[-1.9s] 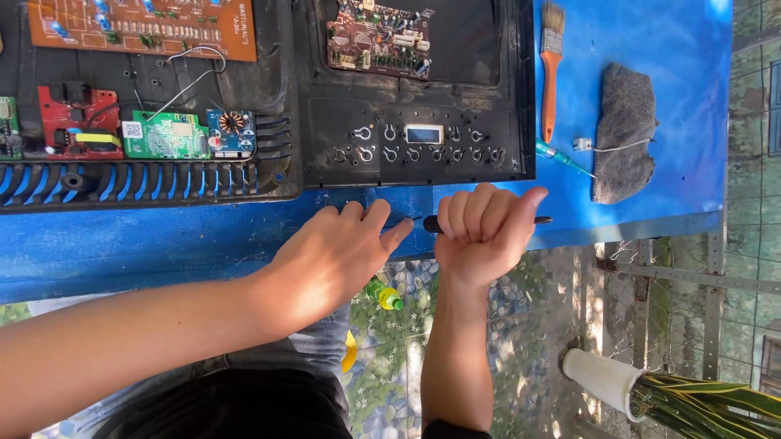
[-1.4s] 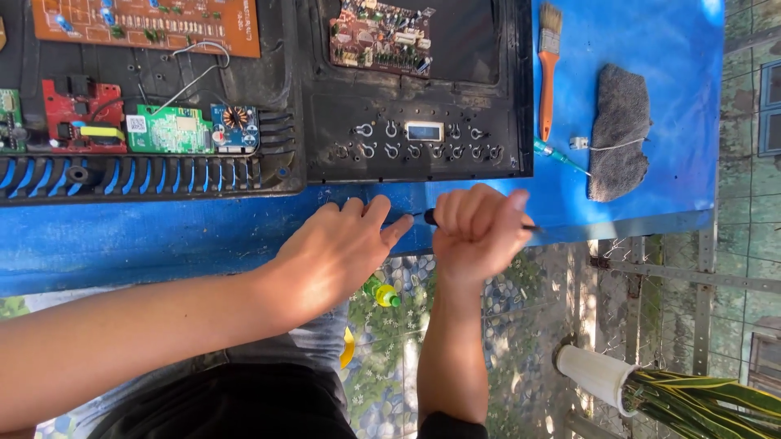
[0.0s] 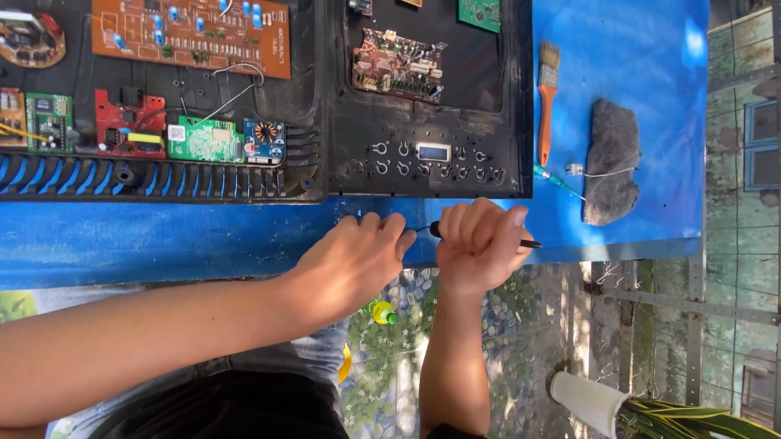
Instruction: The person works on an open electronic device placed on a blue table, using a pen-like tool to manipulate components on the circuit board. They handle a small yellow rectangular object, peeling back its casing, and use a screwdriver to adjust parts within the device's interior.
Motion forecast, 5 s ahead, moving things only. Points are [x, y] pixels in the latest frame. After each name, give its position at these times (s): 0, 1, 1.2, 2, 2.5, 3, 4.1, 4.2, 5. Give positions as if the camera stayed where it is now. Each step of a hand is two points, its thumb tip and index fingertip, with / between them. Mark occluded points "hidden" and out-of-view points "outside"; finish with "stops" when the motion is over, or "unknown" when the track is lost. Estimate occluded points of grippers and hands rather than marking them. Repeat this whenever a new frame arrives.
black screwdriver: [483, 237] [470, 235] [465, 234] [462, 228] [484, 235] [473, 224] [468, 225] stops
left hand: [387, 251]/[376, 246] [379, 254]/[369, 255] [381, 253]/[372, 254] [380, 247]/[367, 258] [378, 244]/[365, 258] stops
right hand: [519, 215]/[481, 262] [504, 210]/[469, 255] [494, 202]/[462, 249] [492, 197]/[463, 246] [522, 214]/[484, 261] [504, 195]/[470, 244] [501, 199]/[464, 249] [513, 209]/[471, 251] [497, 204]/[459, 249]

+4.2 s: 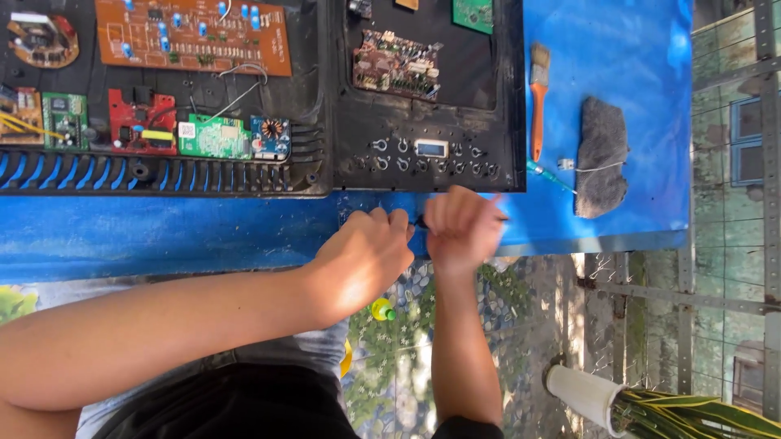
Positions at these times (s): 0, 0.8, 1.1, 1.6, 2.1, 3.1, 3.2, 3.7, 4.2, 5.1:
black screwdriver: [461, 219] [460, 221] [463, 219] [472, 225] [580, 180] [523, 163] stops
small yellow and blue rectangular component: hidden hidden hidden hidden hidden hidden hidden [41, 211] outside outside
short thin black wire: hidden hidden hidden [417, 222] hidden hidden hidden [186, 165] [165, 219] [177, 372]
left hand: [378, 241]/[365, 254] [377, 237]/[364, 257] [374, 243]/[365, 259] [376, 245]/[366, 254] [368, 236]/[403, 230] [421, 166]/[429, 161] [365, 150]/[390, 147] [135, 190]/[143, 145] [76, 211]/[118, 222] [82, 294]/[95, 265]
right hand: [506, 201]/[467, 243] [491, 197]/[456, 241] [497, 193]/[461, 242] [512, 206]/[468, 245] [617, 148]/[590, 169] [416, 162]/[361, 160] [404, 128]/[368, 128] [262, 186]/[236, 227] [193, 230]/[200, 209] [181, 257]/[186, 264]

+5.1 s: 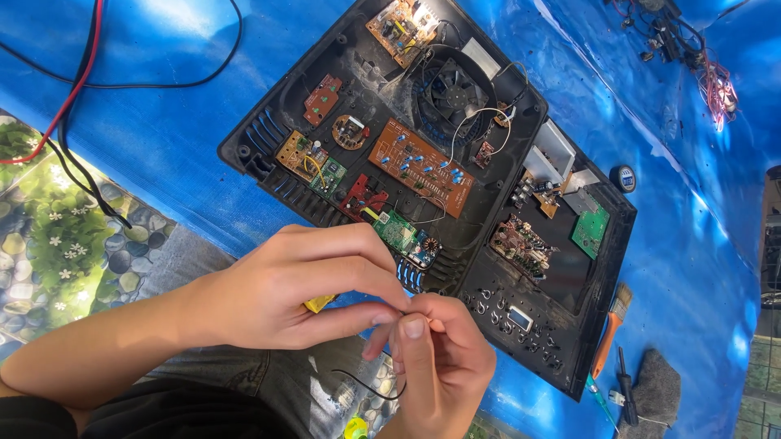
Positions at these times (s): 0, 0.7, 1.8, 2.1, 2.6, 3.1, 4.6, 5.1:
small yellow and blue rectangular component: [321, 300] [331, 315] [322, 303] [323, 302] [325, 300] [334, 299] [333, 309] [326, 304]
short thin black wire: [386, 395] [362, 370] [328, 373] [327, 374] [324, 375] [328, 377] hidden [317, 373]
left hand: [388, 315]/[404, 303] [387, 313]/[386, 301] [232, 295]/[391, 246] [236, 305]/[392, 243] [255, 329]/[393, 239] [290, 322]/[397, 242] [292, 335]/[400, 253] [260, 310]/[400, 241]
right hand: [418, 318]/[397, 319] [400, 314]/[406, 311] [364, 328]/[362, 324] [364, 324]/[361, 323] [366, 320]/[361, 322] [366, 319]/[361, 322] [357, 332]/[351, 331] [363, 332]/[365, 323]

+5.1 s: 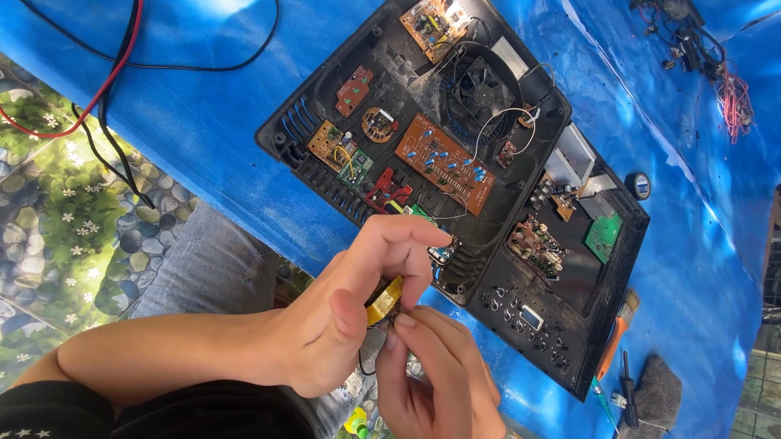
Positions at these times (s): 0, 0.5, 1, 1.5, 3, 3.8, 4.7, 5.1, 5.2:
small yellow and blue rectangular component: [383, 302] [393, 309] [382, 284] [357, 301] outside outside outside outside hidden
short thin black wire: [362, 367] [399, 367] [445, 306] [434, 334] outside outside outside outside outside
left hand: [339, 307]/[445, 243] [341, 316]/[452, 239] [342, 239]/[442, 199] [326, 251]/[425, 205] [215, 388]/[435, 384] outside/[424, 399] outside outside outside
right hand: [397, 328]/[400, 320] [418, 367]/[453, 331] [445, 330]/[446, 320] [450, 356]/[455, 348] outside outside [387, 426]/[375, 437] outside outside

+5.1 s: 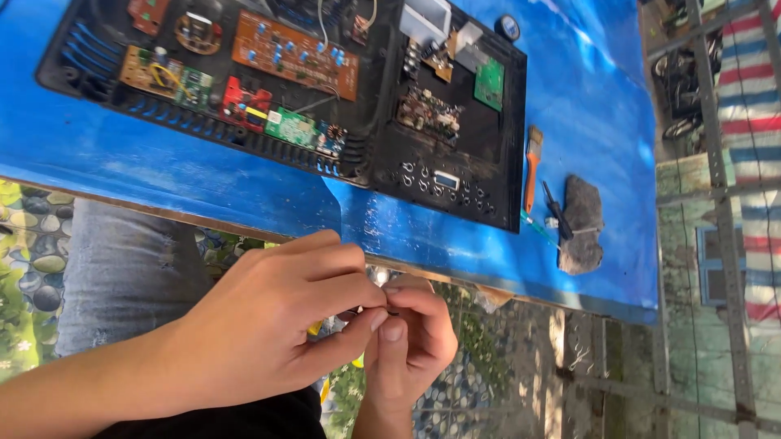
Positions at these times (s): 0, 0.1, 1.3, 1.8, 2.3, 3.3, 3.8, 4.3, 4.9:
black screwdriver: [556, 212] [556, 212] [558, 205] [578, 243] [491, 240] [467, 238] [467, 245] [478, 252] [471, 254]
short thin black wire: [389, 305] [399, 301] [429, 238] [426, 238] [424, 245] hidden hidden hidden hidden
left hand: [383, 311]/[362, 320] [390, 303]/[367, 310] [415, 245]/[421, 249] [410, 245]/[419, 246] [410, 249]/[405, 255] [390, 250]/[391, 257] [388, 252]/[390, 259] [404, 249]/[397, 253] [405, 248]/[405, 254]
right hand: [396, 320]/[387, 296] [407, 308]/[396, 296] [560, 211]/[565, 207] [577, 250]/[589, 239] [513, 227]/[479, 259] [481, 220]/[456, 254] [484, 227]/[458, 262] [503, 238]/[471, 270] [494, 245]/[462, 271]

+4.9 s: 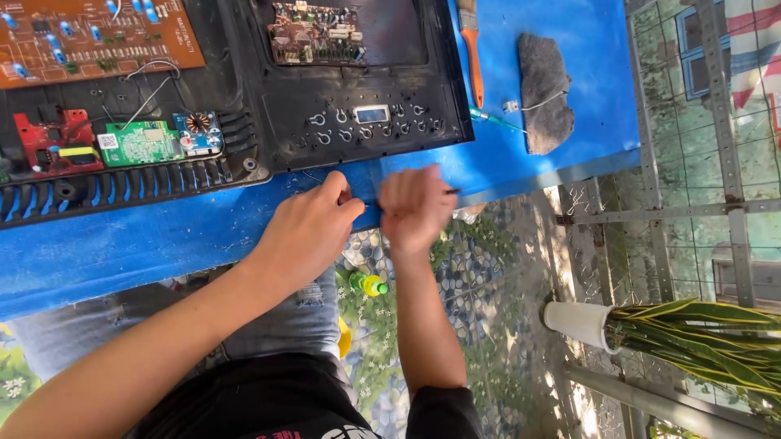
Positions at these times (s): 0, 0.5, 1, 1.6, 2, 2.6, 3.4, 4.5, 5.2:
right hand: [443, 173]/[418, 213] [426, 162]/[410, 209] [425, 163]/[408, 210] [420, 161]/[406, 206] [433, 169]/[412, 208] [423, 162]/[408, 210] [440, 161]/[419, 210] [439, 156]/[421, 207] [451, 159]/[429, 203]

